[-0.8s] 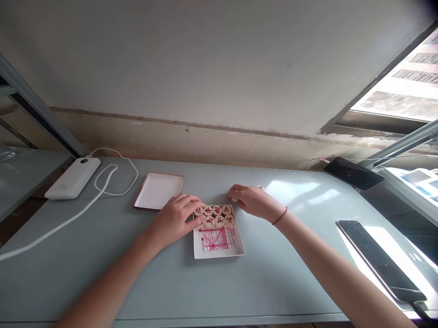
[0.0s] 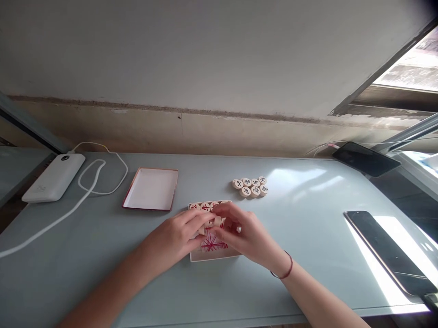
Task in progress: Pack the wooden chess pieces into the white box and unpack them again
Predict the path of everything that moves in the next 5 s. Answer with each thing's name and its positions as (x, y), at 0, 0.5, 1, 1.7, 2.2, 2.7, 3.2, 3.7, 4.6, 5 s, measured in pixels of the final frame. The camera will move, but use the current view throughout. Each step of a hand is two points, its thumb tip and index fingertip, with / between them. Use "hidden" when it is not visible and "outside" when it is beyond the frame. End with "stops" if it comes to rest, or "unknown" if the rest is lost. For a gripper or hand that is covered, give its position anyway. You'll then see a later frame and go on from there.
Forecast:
white chess box: (214, 234) (213, 233) (212, 232) (216, 226) stops
stacked pair of wooden chess pieces: (216, 222) (216, 220) (197, 233) (199, 224) stops
stacked pair of wooden chess pieces: (237, 183) (237, 183) (237, 183) (237, 181) (237, 180) (221, 212) (217, 222) (211, 222) stops
stacked pair of wooden chess pieces: (246, 182) (246, 182) (246, 182) (246, 182) (246, 182) (246, 182) (246, 182) (246, 182) (244, 181) (221, 218)
left hand: (202, 233)/(215, 224) (199, 238)/(197, 244) (193, 263)/(204, 217) (198, 259)/(209, 204) (204, 247)/(209, 200) (211, 225)/(215, 222) (207, 226)/(206, 227) (203, 224)/(200, 224) (205, 225)/(208, 208) (216, 227)/(221, 206)
right hand: (215, 229)/(212, 218) (221, 230)/(209, 220) (208, 239)/(199, 242) (228, 198)/(223, 188) (235, 185)/(230, 182) (222, 215)/(219, 210) (226, 228)/(212, 221) (216, 225)/(215, 230) (245, 183)/(244, 190) (218, 222)/(213, 216)

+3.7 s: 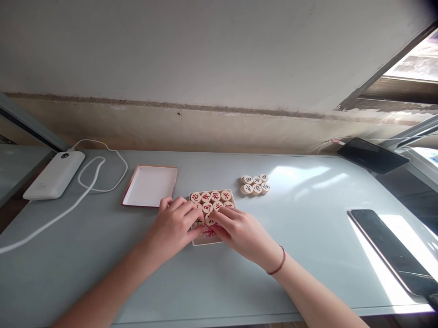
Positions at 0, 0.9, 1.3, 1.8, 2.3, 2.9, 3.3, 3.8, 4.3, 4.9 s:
stacked pair of wooden chess pieces: (246, 179) (245, 179) (220, 217) (225, 222) (229, 221) (221, 223) (216, 232) (220, 226) (221, 221) (220, 219)
left hand: (202, 222)/(200, 222) (205, 223)/(207, 206) (215, 225)/(220, 205) (224, 224)/(222, 221) (216, 225)/(221, 223) (216, 239)/(218, 221) (216, 234)/(222, 224) (218, 246)/(224, 233) (211, 241)/(211, 233) (214, 233)/(209, 236)
right hand: (215, 222)/(215, 228) (246, 180)/(245, 188) (217, 220)/(213, 214) (226, 220)/(222, 219) (229, 226)/(218, 220) (226, 224)/(217, 224) (225, 228)/(216, 231) (229, 223)/(225, 228) (226, 224)/(221, 228) (247, 194)/(243, 183)

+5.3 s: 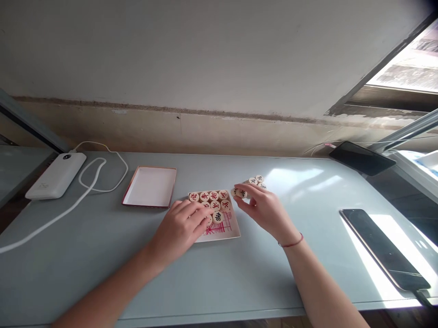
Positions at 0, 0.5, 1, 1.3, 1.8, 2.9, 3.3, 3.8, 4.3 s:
stacked pair of wooden chess pieces: hidden hidden hidden hidden hidden (197, 231) (197, 216) (195, 212) (199, 216)
stacked pair of wooden chess pieces: hidden hidden hidden hidden hidden (208, 225) (210, 215) stops
stacked pair of wooden chess pieces: (240, 192) (231, 207) (240, 204) (237, 206) (233, 215) hidden hidden (227, 217) (231, 214)
left hand: (209, 218)/(213, 214) (230, 211)/(232, 207) (229, 216)/(229, 219) (229, 217)/(228, 219) (228, 218)/(222, 218) (204, 213)/(202, 217) (201, 220)/(195, 219) (205, 222)/(207, 199) (208, 218)/(213, 197)
right hand: (238, 198)/(233, 192) (234, 210)/(226, 205) (239, 210)/(233, 200) (235, 214)/(231, 207) (231, 221)/(228, 218) (219, 227)/(210, 222) (219, 224)/(213, 219) (227, 220)/(217, 212) (248, 186)/(249, 174)

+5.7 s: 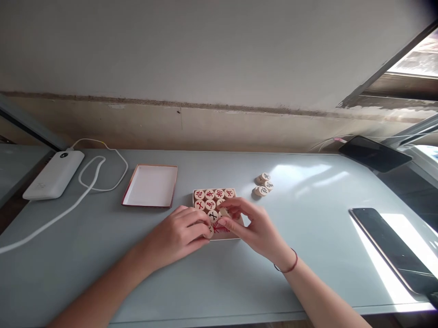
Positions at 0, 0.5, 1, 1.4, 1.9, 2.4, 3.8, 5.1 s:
stacked pair of wooden chess pieces: (219, 220) (217, 222) (202, 231) hidden hidden hidden hidden hidden
stacked pair of wooden chess pieces: (261, 191) (261, 191) (261, 191) (259, 193) (248, 199) (229, 223) (232, 216) (214, 231)
left hand: (206, 235)/(208, 240) (204, 241)/(203, 233) (205, 244)/(211, 224) (209, 243)/(217, 227) (210, 240)/(216, 229) (217, 228)/(224, 219) (211, 231)/(208, 235) (204, 220)/(207, 225)
right hand: (222, 219)/(221, 211) (222, 231)/(211, 225) (224, 220)/(220, 224) (260, 196)/(251, 186) (248, 202)/(241, 200) (224, 233)/(220, 225) (236, 223)/(231, 219) (219, 233)/(217, 232)

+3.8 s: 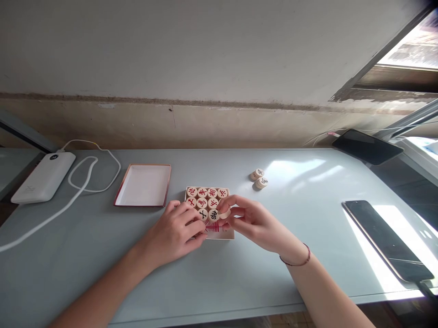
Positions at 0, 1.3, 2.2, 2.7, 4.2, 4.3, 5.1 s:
stacked pair of wooden chess pieces: (224, 213) (206, 229) (199, 215) (196, 208) stops
stacked pair of wooden chess pieces: (257, 174) (257, 174) (258, 174) (224, 198) (219, 215) (220, 219) (218, 229)
left hand: (204, 229)/(201, 234) (197, 218)/(200, 224) (210, 232)/(206, 227) (212, 226)/(213, 206) (211, 235)/(215, 225) (211, 235)/(214, 228) (209, 235)/(210, 225)
right hand: (228, 221)/(223, 216) (211, 231)/(210, 230) (253, 177)/(257, 166) (225, 200)/(224, 190) (219, 223)/(214, 214) (219, 228)/(213, 217) (225, 227)/(219, 232)

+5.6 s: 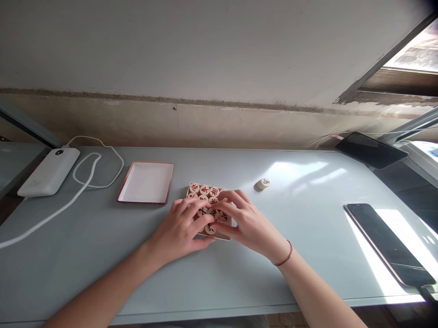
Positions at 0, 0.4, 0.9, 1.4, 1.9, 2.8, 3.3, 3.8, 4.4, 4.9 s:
white chess box: (209, 212) (209, 213) (212, 211) (213, 210) (211, 208) (206, 196) (204, 196) (204, 196) (201, 201) (201, 193)
Chinese chess box lid: (146, 182) (146, 182) (146, 182) (146, 182) (146, 182) (146, 182) (182, 151) (206, 189) (202, 193) (202, 184)
stacked pair of wooden chess pieces: (263, 184) (263, 184) (243, 187) (223, 207) (234, 201) (220, 209) (220, 209) hidden hidden hidden
left hand: (210, 232)/(210, 223) (207, 234)/(216, 211) (211, 212)/(218, 195) (226, 213)/(230, 203) (230, 229)/(224, 230) (209, 203)/(204, 178) (163, 171)/(165, 173) (180, 179)/(180, 177) (180, 195)/(181, 196) (179, 188)/(183, 178)
right hand: (216, 221)/(212, 210) (255, 186)/(252, 176) (244, 192)/(240, 186) (230, 202)/(225, 197) (234, 199)/(235, 198) (231, 212)/(225, 211) (235, 198)/(233, 183) (227, 191)/(228, 178) (222, 200)/(216, 187) (223, 189)/(217, 176)

